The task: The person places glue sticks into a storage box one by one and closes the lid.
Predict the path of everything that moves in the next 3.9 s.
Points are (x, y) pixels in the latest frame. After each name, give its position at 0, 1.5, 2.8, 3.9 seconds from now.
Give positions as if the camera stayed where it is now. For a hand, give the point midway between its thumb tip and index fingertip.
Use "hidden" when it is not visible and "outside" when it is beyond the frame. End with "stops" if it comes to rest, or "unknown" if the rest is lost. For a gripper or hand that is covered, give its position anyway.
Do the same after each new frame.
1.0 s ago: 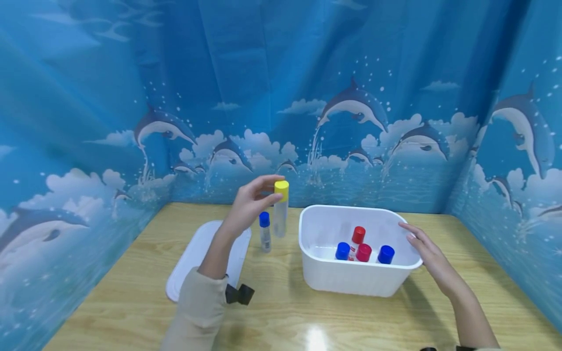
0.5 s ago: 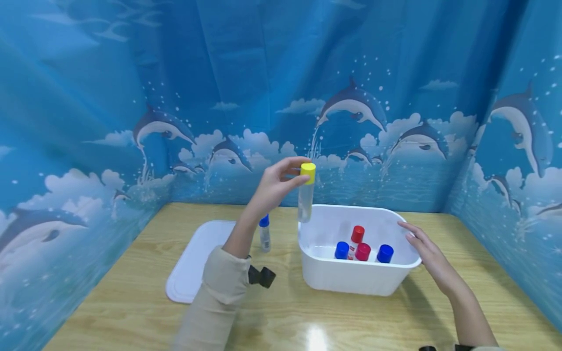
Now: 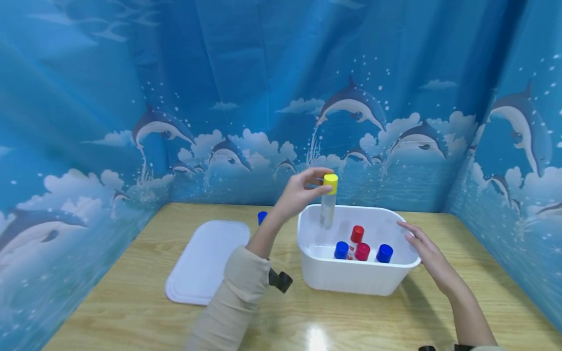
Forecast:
glue stick with yellow cap: (328, 201) (339, 242) (338, 244) (337, 246)
left hand: (331, 180) (344, 227) (343, 231) (329, 206)

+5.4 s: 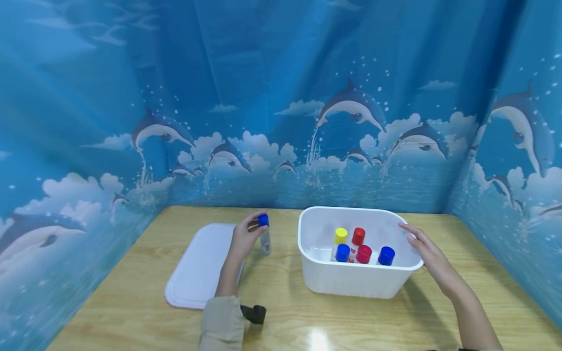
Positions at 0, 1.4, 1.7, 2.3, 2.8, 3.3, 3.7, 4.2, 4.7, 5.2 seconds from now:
glue stick with blue cap: (264, 234) (282, 204) (289, 194) (314, 195) (323, 212) (320, 233) (319, 243) (322, 249) (323, 252) (323, 253)
left hand: (265, 218) (285, 184) (294, 172) (319, 172) (329, 192) (326, 214) (324, 228) (328, 235) (329, 240) (329, 243)

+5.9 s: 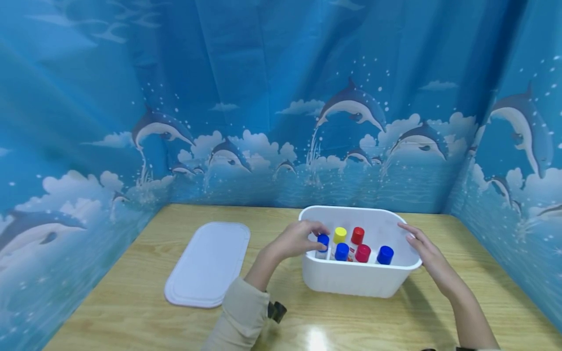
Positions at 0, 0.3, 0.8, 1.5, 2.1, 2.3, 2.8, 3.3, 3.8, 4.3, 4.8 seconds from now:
left hand: (328, 243) (327, 236) (279, 214) (183, 237) (171, 252) (172, 256) (179, 261) (177, 262) (174, 257) (179, 255) (180, 248)

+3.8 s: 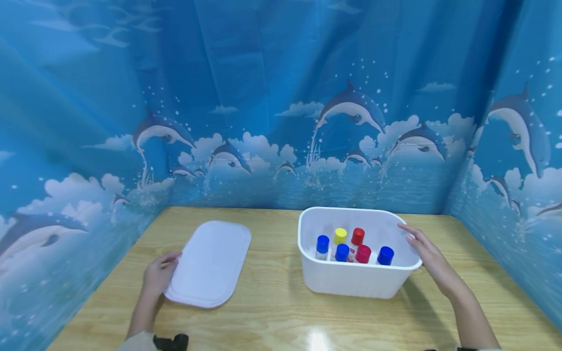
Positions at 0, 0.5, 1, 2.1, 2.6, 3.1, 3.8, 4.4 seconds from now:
white plastic box lid: (209, 263) (209, 261) (210, 257) (225, 231) (239, 211) (259, 194) (283, 177) (314, 160)
left hand: (175, 258) (180, 257) (181, 250) (194, 224) (208, 203) (228, 184) (255, 166) (288, 161)
right hand: (405, 230) (405, 230) (405, 231) (406, 230) (405, 230) (403, 231) (406, 223) (397, 180)

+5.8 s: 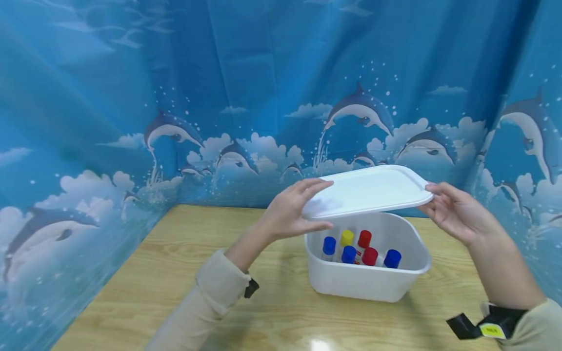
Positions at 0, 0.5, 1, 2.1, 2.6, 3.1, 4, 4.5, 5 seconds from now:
white plastic box lid: (367, 192) (368, 193) (366, 197) (367, 216) (367, 231) (367, 235) (367, 238) stops
left hand: (331, 202) (302, 191) (305, 192) (313, 206) (317, 219) (316, 223) stops

